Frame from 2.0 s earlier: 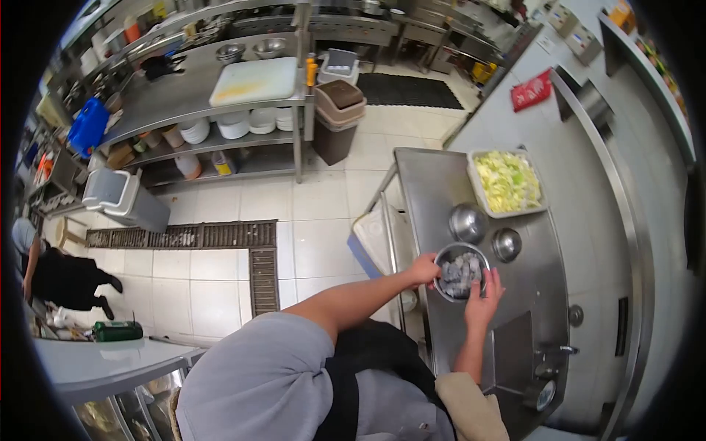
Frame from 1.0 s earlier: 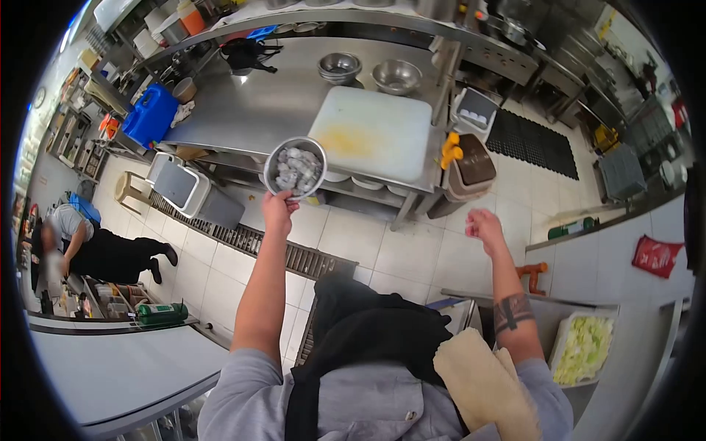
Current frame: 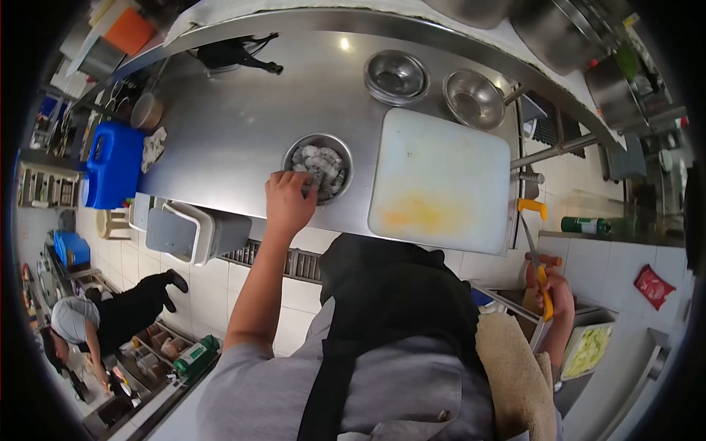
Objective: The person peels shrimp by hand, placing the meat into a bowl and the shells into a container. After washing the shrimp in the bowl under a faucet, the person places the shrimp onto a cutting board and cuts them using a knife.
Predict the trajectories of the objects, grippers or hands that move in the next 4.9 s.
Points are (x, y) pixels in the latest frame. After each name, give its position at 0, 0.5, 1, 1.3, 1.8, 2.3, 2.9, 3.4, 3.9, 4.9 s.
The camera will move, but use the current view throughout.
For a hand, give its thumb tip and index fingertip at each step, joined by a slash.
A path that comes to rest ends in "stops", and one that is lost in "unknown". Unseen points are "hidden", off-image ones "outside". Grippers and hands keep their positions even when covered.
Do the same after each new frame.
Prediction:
narrow yellow-handled knife: (536, 268) (512, 249) (526, 241) (530, 219) stops
small steel bowl: (396, 75) (396, 75) (396, 75) (396, 75) (406, 82) (461, 184) (461, 119) (472, 99) (477, 112) (403, 65)
medium steel bowl: hidden hidden hidden hidden hidden (399, 80) (399, 80) (400, 78) (403, 75) (371, 117)
left hand: (313, 186)/(307, 176) (320, 186)/(312, 181) (339, 164)/(331, 162) (405, 119)/(404, 111) (416, 104)/(426, 99) (433, 135)/(437, 122) (386, 95)/(384, 93) (386, 93)/(389, 86) (390, 72)/(397, 68) (357, 146)/(365, 145)
right hand: (542, 279)/(540, 272) (511, 271)/(517, 259) (528, 235)/(526, 232) (542, 191)/(532, 196) (564, 201)/(560, 202) (483, 192)/(482, 186) (480, 134)/(479, 133) (482, 117)/(481, 117) (489, 129)/(488, 132) (453, 150)/(447, 151)

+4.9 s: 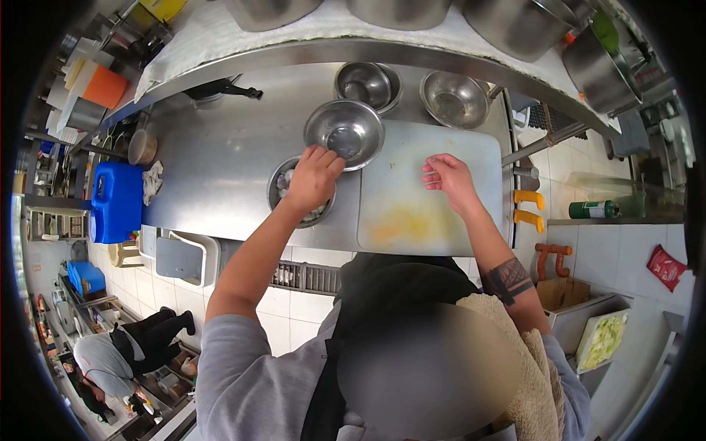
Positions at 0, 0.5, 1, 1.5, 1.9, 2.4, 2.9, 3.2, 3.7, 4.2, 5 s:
narrow yellow-handled knife: (527, 218) (527, 218) (528, 220) (544, 288) (460, 293) (519, 270) (529, 226) stops
large yellow-handled chef's knife: (527, 197) (527, 197) (527, 197) (527, 197) (527, 197) (527, 197) (528, 186) (537, 198) (513, 295) (420, 277) (410, 300)
medium steel bowl: (344, 135) (335, 120) (328, 122) stops
peeled raw shrimp: hidden hidden hidden hidden (296, 210) (391, 229) (403, 234) (391, 223) (396, 233) (390, 239) (382, 243)
left hand: (330, 168)/(337, 167) (332, 154)/(337, 147) (328, 199)/(321, 193) (298, 219)/(300, 201) (297, 215)/(295, 204) (391, 231)/(383, 222) (402, 233)/(402, 227) (387, 216)/(377, 203) (391, 230)/(394, 220) (388, 240)/(388, 233) (376, 244)/(384, 230)
right hand: (432, 157)/(427, 159) (495, 185)/(488, 182) (530, 207)/(524, 217) (543, 309)/(539, 298) (461, 297)/(465, 275) (519, 285)/(524, 272) (536, 181)/(530, 183) (544, 186)/(538, 194) (505, 314)/(503, 308) (427, 295)/(432, 270) (418, 319)/(423, 297)

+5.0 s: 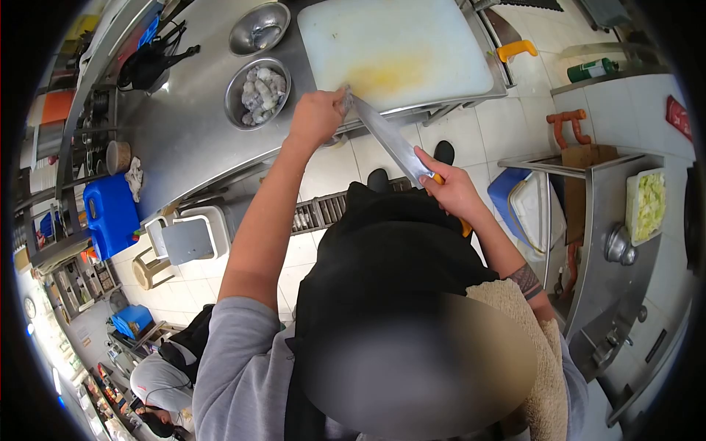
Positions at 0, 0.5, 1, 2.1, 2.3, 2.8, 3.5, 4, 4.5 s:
large yellow-handled chef's knife: (406, 157) (407, 173) (429, 170) (417, 146) (417, 148) (416, 147) (414, 148) (414, 148) (419, 151)
peeled raw shrimp: (345, 100) (346, 100) (348, 97) (354, 87) (353, 88) (352, 86) (347, 90) stops
left hand: (340, 104)/(344, 89) (341, 106)/(342, 88) (349, 101)/(344, 86) (348, 87)/(346, 86) (347, 86)/(346, 85) (351, 88)/(346, 86) (342, 90)/(339, 89) (325, 92)/(321, 92) (267, 116)/(264, 115)
right hand: (424, 177)/(419, 148) (428, 194)/(420, 164) (451, 190)/(441, 162) (440, 170)/(434, 141) stops

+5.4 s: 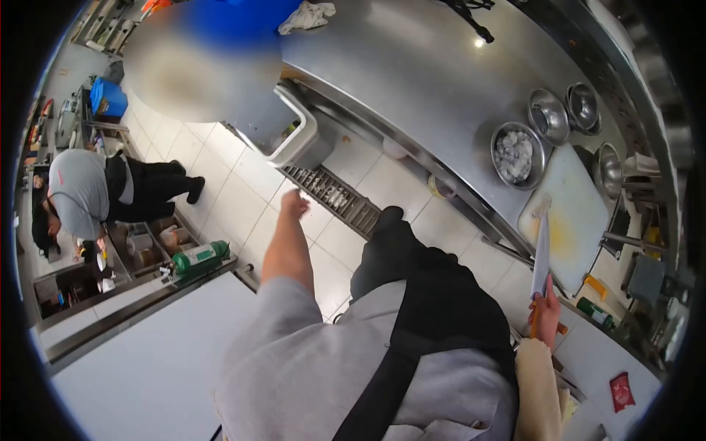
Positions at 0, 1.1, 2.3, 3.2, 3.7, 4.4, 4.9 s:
large yellow-handled chef's knife: (541, 270) (564, 275) (545, 275) (555, 279) (547, 280) (547, 283) (527, 296)
peeled raw shrimp: (542, 206) (543, 218) (545, 216) (546, 119) stops
peeled raw shrimp: hidden hidden hidden (538, 158) (562, 226) (559, 231) (554, 231)
left hand: (300, 184)/(302, 188) (553, 226)/(560, 219) (558, 228)/(566, 214) (537, 162)/(530, 154) (558, 236)/(564, 224) (555, 234)/(561, 228) (550, 233)/(557, 227)
right hand: (539, 294)/(548, 274) (559, 304)/(570, 283) (543, 288)/(551, 269) (551, 295)/(561, 277) (546, 294)/(553, 279) (549, 296)/(553, 279) (527, 311)/(532, 296)

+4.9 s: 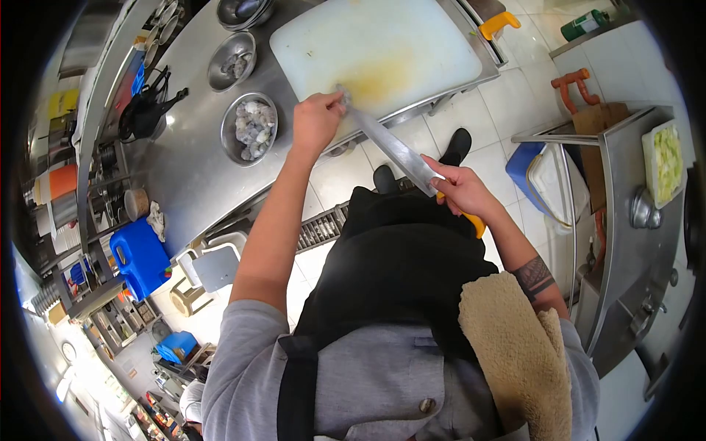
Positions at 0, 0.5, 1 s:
large yellow-handled chef's knife: (414, 168) (430, 170) (419, 151)
right hand: (436, 178)/(424, 157) (455, 181)/(443, 159) (442, 162)/(429, 140)

